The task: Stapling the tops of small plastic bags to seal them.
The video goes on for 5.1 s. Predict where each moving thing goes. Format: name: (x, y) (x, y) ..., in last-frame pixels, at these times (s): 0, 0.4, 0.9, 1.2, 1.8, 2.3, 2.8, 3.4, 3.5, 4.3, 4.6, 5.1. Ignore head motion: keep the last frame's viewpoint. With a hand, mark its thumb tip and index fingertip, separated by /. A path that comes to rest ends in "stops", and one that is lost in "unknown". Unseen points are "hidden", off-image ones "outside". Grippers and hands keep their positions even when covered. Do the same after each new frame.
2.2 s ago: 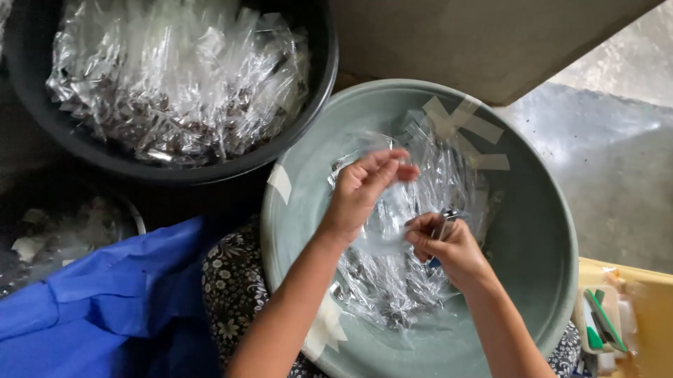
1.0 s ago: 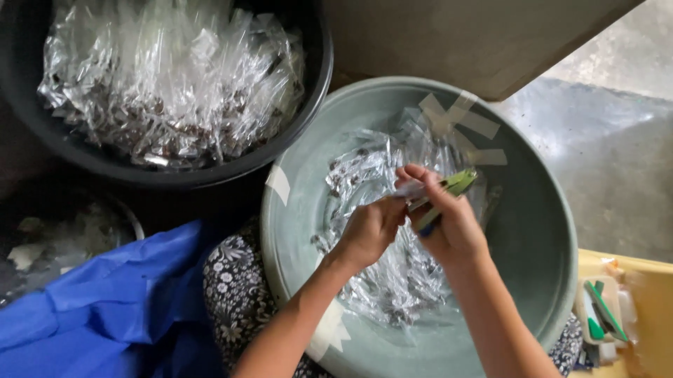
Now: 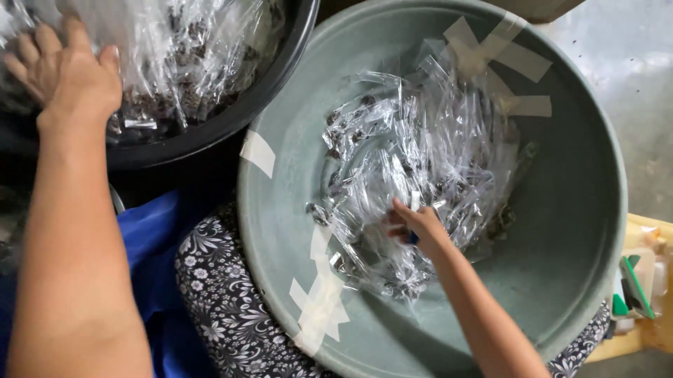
small blue and metal stapler: (416, 229) (444, 181) (457, 196) (508, 181) (540, 146) (542, 147) (559, 156) (511, 168) (518, 173) (489, 169) (486, 167) (459, 156)
bunch of small clear plastic bags: hidden hidden (411, 181) (419, 141) (408, 151) (393, 153) (420, 168) (416, 186) (424, 192) (413, 198) (426, 184) (421, 205)
left hand: (111, 48)/(70, 23) (365, 181)/(357, 183) (405, 168)/(401, 174) (415, 127)/(413, 122) (411, 156)/(415, 156) (387, 140)/(394, 137) (393, 154)/(392, 146) (401, 175)/(423, 159) (396, 177)/(421, 166) (440, 220)/(455, 190) (425, 191)/(431, 227) (425, 213)/(427, 239)
right hand: (396, 201)/(391, 217) (421, 172)/(422, 177) (439, 184)/(440, 184) (476, 163)/(476, 155) (493, 118)/(496, 119) (495, 124)/(501, 120) (508, 138)/(511, 130) (445, 171)/(457, 156) (447, 180)/(456, 153) (420, 178)/(435, 163) (464, 122)/(468, 118) (461, 109)/(445, 158)

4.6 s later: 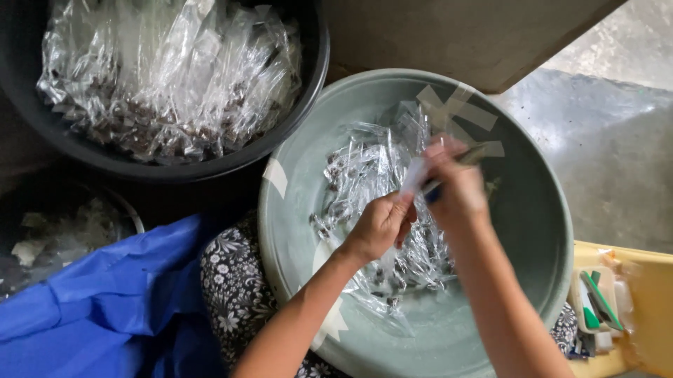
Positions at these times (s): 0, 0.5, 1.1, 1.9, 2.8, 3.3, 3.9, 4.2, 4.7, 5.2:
small blue and metal stapler: (450, 173) (430, 168) (455, 207) (479, 244) (449, 214) (473, 182) (448, 184) (456, 182) (452, 184) (549, 184)
bunch of small clear plastic bags: (408, 189) (405, 207) hidden hidden hidden hidden hidden hidden hidden hidden
bunch of small clear plastic bags: hidden hidden hidden hidden (393, 190) (403, 198) (390, 196) (390, 213) (391, 209) (469, 174)
left hand: (408, 192)/(414, 225) (409, 213)/(412, 235) unknown
right hand: (431, 140)/(434, 140) (428, 133)/(420, 171) (360, 274)/(374, 268) (457, 241)/(457, 236) (419, 207)/(414, 191) (452, 168)/(445, 164) (406, 202)/(409, 175) (410, 189)/(417, 177) (408, 196)/(413, 186) (509, 184)/(518, 174)

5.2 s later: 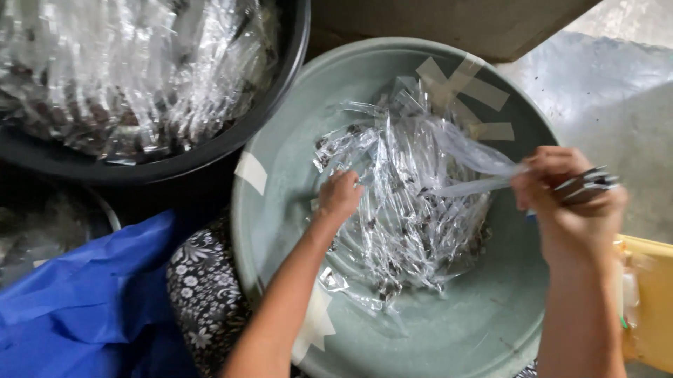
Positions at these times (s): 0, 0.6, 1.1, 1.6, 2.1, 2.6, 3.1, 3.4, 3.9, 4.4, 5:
small blue and metal stapler: (576, 187) (510, 195) (451, 197) (455, 193) (432, 183) (461, 163) (464, 203) (384, 240) (445, 189) (465, 191) (483, 171)
bunch of small clear plastic bags: (478, 170) (445, 206) (384, 211) (386, 216) (394, 183) (403, 226) (65, 42) (76, 45) hidden hidden hidden
bunch of small clear plastic bags: hidden hidden hidden hidden hidden hidden hidden hidden hidden (386, 170) (422, 168)
loose pile of clear plastic bags: (397, 200) (397, 200) (397, 200) (397, 200) (397, 200) (397, 200) (387, 201) (352, 201) (363, 208) stops
left hand: (358, 185)/(352, 182) (364, 165)/(366, 158) (379, 180)/(385, 173) (395, 215)/(401, 216) (394, 196)/(394, 226) (390, 241)/(377, 269) (99, 67)/(62, 44) (118, 77)/(89, 56) (363, 134)/(350, 100) (391, 144)/(384, 150) (424, 171)/(425, 165)
right hand: (527, 184)/(538, 172) (468, 194)/(474, 181) (407, 198)/(409, 166) (402, 201)/(407, 184) (425, 158)/(420, 149) (465, 119)/(445, 162) (456, 210)/(462, 210) (372, 230)/(371, 236) (424, 182)/(430, 184) (438, 179)/(439, 175) (440, 161)/(449, 154)

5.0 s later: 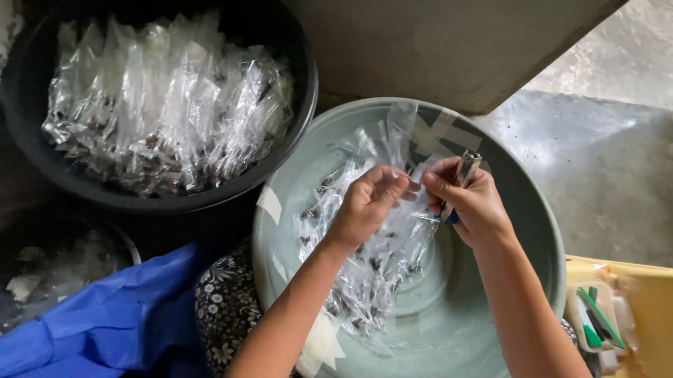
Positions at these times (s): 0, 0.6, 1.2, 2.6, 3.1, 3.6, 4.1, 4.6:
small blue and metal stapler: (460, 185) (487, 180) (476, 184) (517, 191) (459, 200) (451, 189) (432, 194) (494, 182)
bunch of small clear plastic bags: (410, 184) (433, 191) (416, 196) (451, 187) (415, 204) (405, 203) (397, 207) (309, 212)
left hand: (411, 183)/(412, 180) (399, 189)/(410, 164) (368, 166)/(391, 170) (329, 204)/(310, 200) (394, 186)/(370, 143) (418, 213)/(423, 224) (397, 221)/(391, 239) (302, 224)/(312, 222)
right hand: (424, 179)/(431, 173) (451, 169)/(449, 151) (434, 185)/(439, 167) (486, 189)/(491, 179) (427, 204)/(428, 177) (411, 188)/(420, 181) (427, 161)/(405, 187) (506, 154)/(491, 170)

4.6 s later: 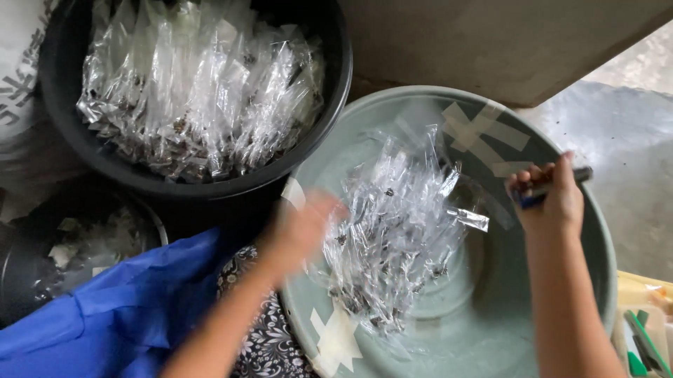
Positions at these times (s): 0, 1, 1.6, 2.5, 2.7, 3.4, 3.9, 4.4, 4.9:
small blue and metal stapler: (552, 186) (496, 242) (547, 215) (634, 216) (552, 216) (534, 194) (529, 207) (508, 199) (514, 192)
bunch of small clear plastic bags: hidden (470, 224) (483, 193) (517, 182) (484, 205) (468, 186) (450, 205) (445, 220) (451, 212)
left hand: (333, 218)/(344, 216) (397, 152)/(386, 127) (412, 151)/(416, 152) (396, 186)/(394, 167) (405, 183)/(399, 164) (438, 210)/(444, 201) (394, 160)/(416, 165) (421, 223)/(422, 247) (460, 223)/(455, 237)
right hand: (572, 155)/(551, 171) (494, 214)/(487, 224) (510, 198)/(515, 191) (608, 182)/(613, 188) (515, 204)/(519, 194) (486, 185)/(494, 155) (473, 212)/(483, 197) (458, 198)/(465, 184) (462, 204)/(473, 190)

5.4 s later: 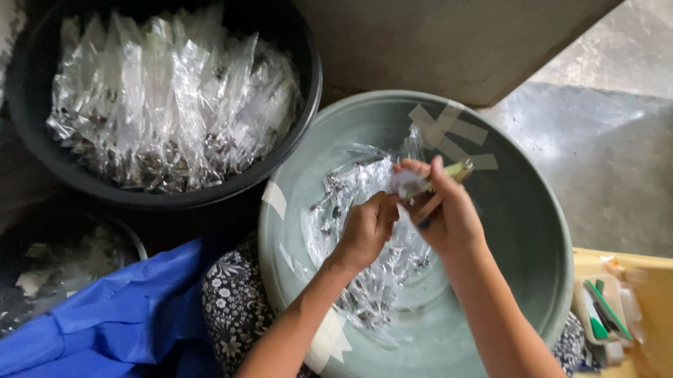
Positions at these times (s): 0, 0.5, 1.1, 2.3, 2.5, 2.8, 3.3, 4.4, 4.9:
small blue and metal stapler: (444, 189) (485, 168) (424, 292) (470, 195) (478, 193) (481, 192) (461, 201) (522, 201) (470, 189)
bunch of small clear plastic bags: (403, 191) (414, 219) (152, 104) hidden hidden hidden hidden hidden hidden
bunch of small clear plastic bags: hidden hidden hidden (422, 193) (424, 197) (419, 210) (411, 221) (444, 208) (419, 204)
left hand: (395, 200)/(396, 224) (379, 246)/(378, 256) (188, 124)/(173, 97) (426, 202)/(421, 206) (413, 202)/(414, 218) (399, 194)/(417, 212) (418, 208)/(423, 217) (355, 185)/(353, 193) (397, 202)/(418, 181)
right hand: (439, 158)/(410, 165) (495, 128)/(475, 163) (415, 299)/(418, 297) (442, 180)/(444, 179) (452, 179)/(455, 174) (447, 188)/(452, 183) (420, 206)/(423, 194) (490, 203)/(495, 192) (433, 190)/(436, 165)

